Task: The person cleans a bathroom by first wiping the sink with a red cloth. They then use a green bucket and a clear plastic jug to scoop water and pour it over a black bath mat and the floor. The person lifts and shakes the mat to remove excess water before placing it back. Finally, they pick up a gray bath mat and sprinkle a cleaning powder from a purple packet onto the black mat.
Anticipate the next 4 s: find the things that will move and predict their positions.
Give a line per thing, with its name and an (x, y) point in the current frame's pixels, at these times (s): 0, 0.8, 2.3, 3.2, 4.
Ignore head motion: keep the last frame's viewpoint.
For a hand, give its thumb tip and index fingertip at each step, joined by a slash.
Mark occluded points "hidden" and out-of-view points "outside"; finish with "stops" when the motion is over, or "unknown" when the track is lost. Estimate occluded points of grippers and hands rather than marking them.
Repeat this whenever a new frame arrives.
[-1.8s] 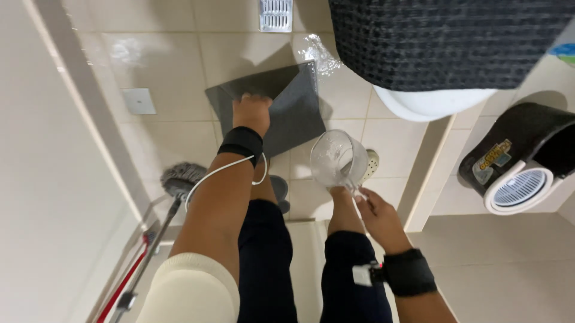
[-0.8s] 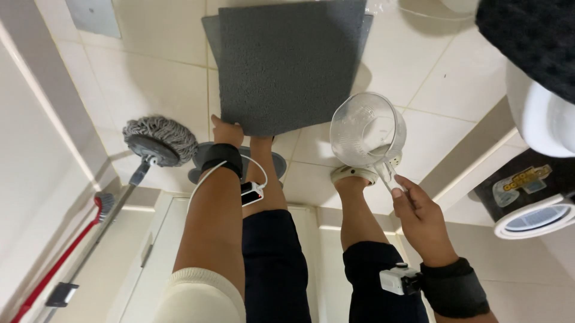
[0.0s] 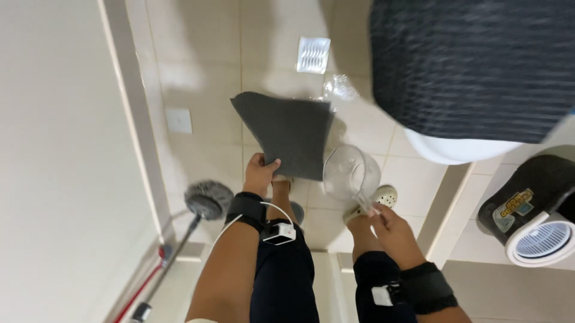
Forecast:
clear plastic jug: (351, 174) (351, 156) outside outside (225, 210)
gray rectangular mat: (289, 133) outside outside hidden hidden
left hand: (278, 160)/(271, 158) (245, 30)/(228, 10) outside (237, 117)/(218, 104) (244, 240)/(245, 238)
right hand: (371, 215)/(373, 205) (393, 218)/(380, 205) outside (348, 45)/(333, 53) (255, 226)/(264, 223)

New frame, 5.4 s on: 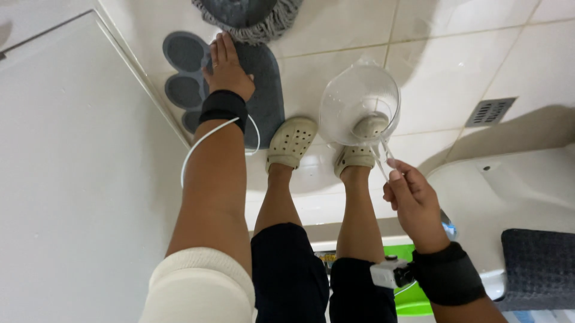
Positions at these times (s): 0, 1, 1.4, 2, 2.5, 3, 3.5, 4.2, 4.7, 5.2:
clear plastic jug: (360, 106) (373, 111) (385, 162) (474, 255) outside outside outside outside outside outside
gray paw-shaped mat: (235, 88) (241, 109) (232, 142) (429, 139) outside outside outside stops
left hand: (248, 72)/(226, 32) (222, 94)/(222, 86) (221, 143)/(220, 134) (369, 201)/(375, 188) outside outside outside outside/(538, 297) (490, 316)/(509, 307) (469, 312)/(497, 300)
right hand: (394, 173)/(387, 164) (405, 178)/(397, 168) (406, 230)/(397, 215) (455, 320)/(437, 295) outside outside outside outside outside outside

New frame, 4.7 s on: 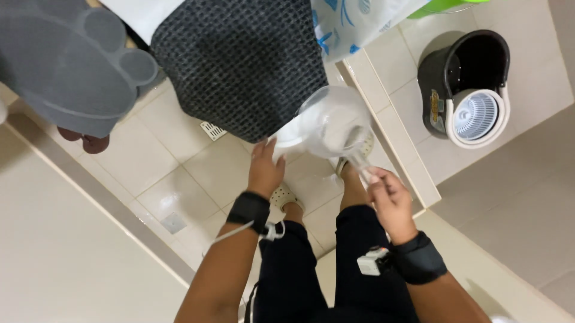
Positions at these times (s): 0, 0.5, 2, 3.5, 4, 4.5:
clear plastic jug: (335, 122) (407, 99) outside outside (408, 86) (387, 82)
left hand: (283, 158)/(274, 138) (309, 136)/(294, 104) (436, 62)/(427, 48) (403, 73)/(393, 65) (334, 113)/(325, 103) (307, 96)/(295, 83)
right hand: (373, 180)/(368, 173) (433, 149)/(427, 143) (523, 25)/(525, 20) (549, 35)/(528, 41) (451, 126)/(443, 134) (405, 134)/(397, 138)

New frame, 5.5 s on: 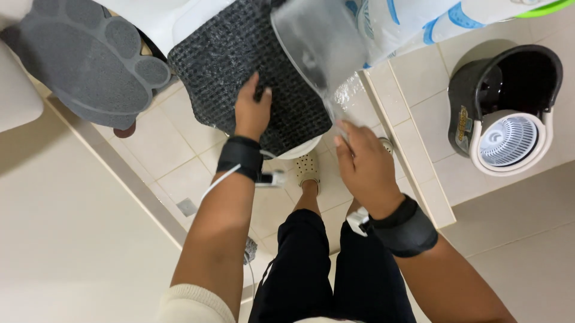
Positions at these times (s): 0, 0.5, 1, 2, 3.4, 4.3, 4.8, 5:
clear plastic jug: (321, 45) (328, 118) (433, 120) outside (504, 83) (364, 103) (344, 111) (303, 120)
black woven bath mat: (244, 79) (244, 79) (244, 79) (244, 79) (287, 116) (264, 86) stops
left hand: (268, 89)/(256, 73) (297, 131)/(288, 117) (366, 136)/(359, 122) (424, 94)/(416, 81) (322, 111)/(294, 91) (302, 106)/(299, 87) (301, 118)/(294, 98) (285, 127)/(280, 114)
right hand: (337, 141)/(340, 123) (348, 189)/(350, 173) (440, 177)/(436, 167) (549, 2)/outside (551, 158)/(524, 151) (387, 164)/(387, 182) (370, 175)/(361, 176) (337, 188)/(338, 174)

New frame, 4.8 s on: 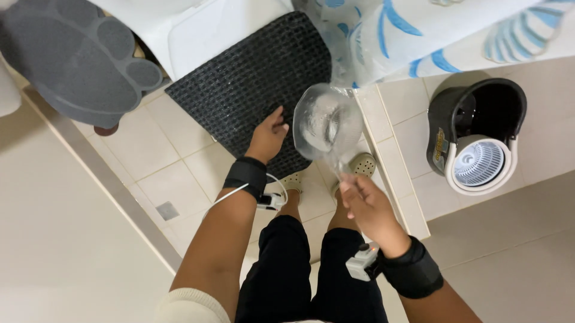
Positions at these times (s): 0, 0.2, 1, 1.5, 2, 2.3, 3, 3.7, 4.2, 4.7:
clear plastic jug: (327, 123) (288, 129) (303, 107) (412, 120) outside hidden hidden hidden hidden hidden
black woven bath mat: (254, 92) (253, 92) (257, 94) (257, 94) (257, 94) (257, 94) (263, 92) (275, 96) (305, 117) (276, 74)
left hand: (287, 126)/(281, 107) (271, 134)/(267, 121) (260, 122)/(254, 112) (317, 154)/(311, 138) (340, 147)/(332, 136) (284, 126)/(276, 119) (215, 83)/(208, 68) (209, 84)/(209, 83) (254, 128)/(252, 122) (145, 70)/(134, 57)
right hand: (347, 184)/(340, 185) (316, 195)/(318, 182) (325, 188)/(327, 172) (449, 166)/(431, 165) (514, 100)/(539, 80) (429, 151)/(430, 145) (294, 174)/(300, 174) (303, 177)/(306, 185) (366, 176)/(371, 178) (415, 104)/(416, 105)

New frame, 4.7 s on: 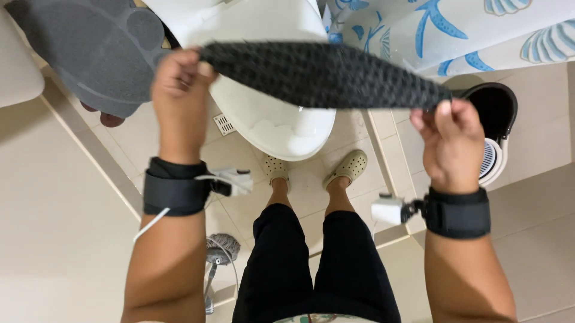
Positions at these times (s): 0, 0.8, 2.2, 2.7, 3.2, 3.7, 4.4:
black woven bath mat: (323, 75) (282, 79) (280, 89) (280, 85) (275, 97) stops
left hand: (210, 67)/(201, 55) (229, 145)/(226, 146) (230, 133)/(229, 136) (227, 138)/(225, 138) (229, 153)/(226, 155) (223, 143)/(226, 149) (226, 146)/(227, 151)
right hand: (445, 105)/(447, 107) (356, 120)/(359, 121) (350, 102)/(349, 99) (351, 97)/(353, 90) (340, 92)/(340, 83) (344, 80)/(340, 88) (340, 90)/(337, 92)

